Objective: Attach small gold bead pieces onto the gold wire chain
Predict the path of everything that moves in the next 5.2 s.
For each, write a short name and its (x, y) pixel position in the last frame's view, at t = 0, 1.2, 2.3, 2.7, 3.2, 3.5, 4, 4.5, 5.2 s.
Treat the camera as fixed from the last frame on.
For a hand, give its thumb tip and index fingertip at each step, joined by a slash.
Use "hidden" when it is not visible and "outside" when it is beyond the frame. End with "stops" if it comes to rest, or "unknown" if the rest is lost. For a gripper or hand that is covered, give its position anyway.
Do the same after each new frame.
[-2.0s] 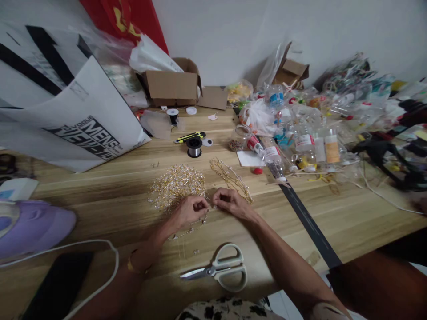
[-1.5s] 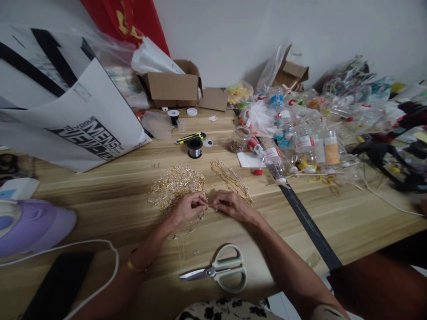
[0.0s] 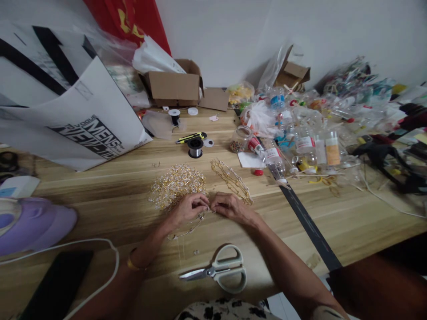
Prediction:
right hand: (212, 209)/(212, 213) (210, 209)/(211, 212) (216, 203)/(211, 206) (213, 208)/(209, 206) (210, 218)/(208, 207) (208, 222)/(207, 208) (207, 219)/(205, 205) (217, 205)/(211, 204) (215, 206)/(208, 203)

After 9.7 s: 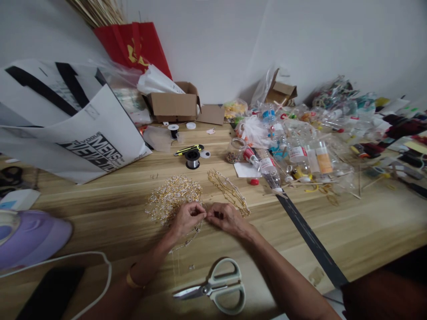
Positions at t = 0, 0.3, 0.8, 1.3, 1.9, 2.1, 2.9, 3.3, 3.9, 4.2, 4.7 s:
thin gold wire chain with beads: (197, 228) (198, 228) (198, 228) (198, 228) (198, 229) (198, 229) (202, 223) (204, 222) (200, 222) stops
right hand: (209, 219)/(210, 221) (209, 219)/(209, 221) (210, 217)/(210, 217) (205, 216)/(208, 215) (205, 214)/(208, 215) (205, 214)/(208, 215) (206, 213)/(205, 214) (207, 214)/(207, 216) (209, 208)/(211, 211) (210, 205)/(212, 210) (211, 203)/(212, 210)

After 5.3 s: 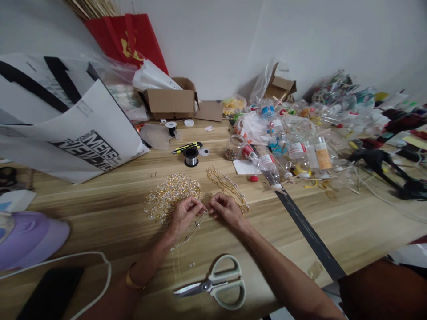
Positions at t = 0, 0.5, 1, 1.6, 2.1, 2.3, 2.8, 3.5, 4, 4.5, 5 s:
left hand: (205, 205)/(202, 207) (206, 209)/(203, 207) (208, 212)/(208, 213) (209, 214)/(207, 215) (208, 213)/(206, 215) (206, 210)/(204, 212) (205, 208)/(203, 210) (206, 207)/(204, 210) (205, 211)/(205, 206) (202, 209)/(206, 203) (204, 210)/(207, 211)
right hand: (210, 200)/(212, 206) (209, 204)/(210, 208) (207, 212)/(203, 212) (208, 211)/(205, 213) (208, 210)/(206, 211) (208, 210)/(206, 208) (206, 210)/(206, 212) stops

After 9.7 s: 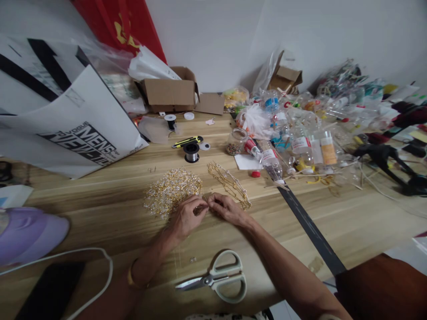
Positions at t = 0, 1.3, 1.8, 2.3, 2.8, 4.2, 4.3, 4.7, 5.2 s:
left hand: (206, 207)/(209, 209) (202, 204)/(203, 208) (199, 206)/(200, 211) (197, 205)/(196, 211) (205, 200)/(205, 205) (204, 199)/(204, 207) (204, 200)/(204, 207) (203, 198)/(203, 202) (202, 199)/(202, 203)
right hand: (209, 204)/(210, 208) (210, 204)/(212, 206) (214, 199)/(214, 202) (212, 200)/(212, 203) (212, 200)/(211, 203) (209, 194)/(214, 200) (209, 194)/(214, 201) (209, 196)/(212, 200) (210, 197)/(212, 201)

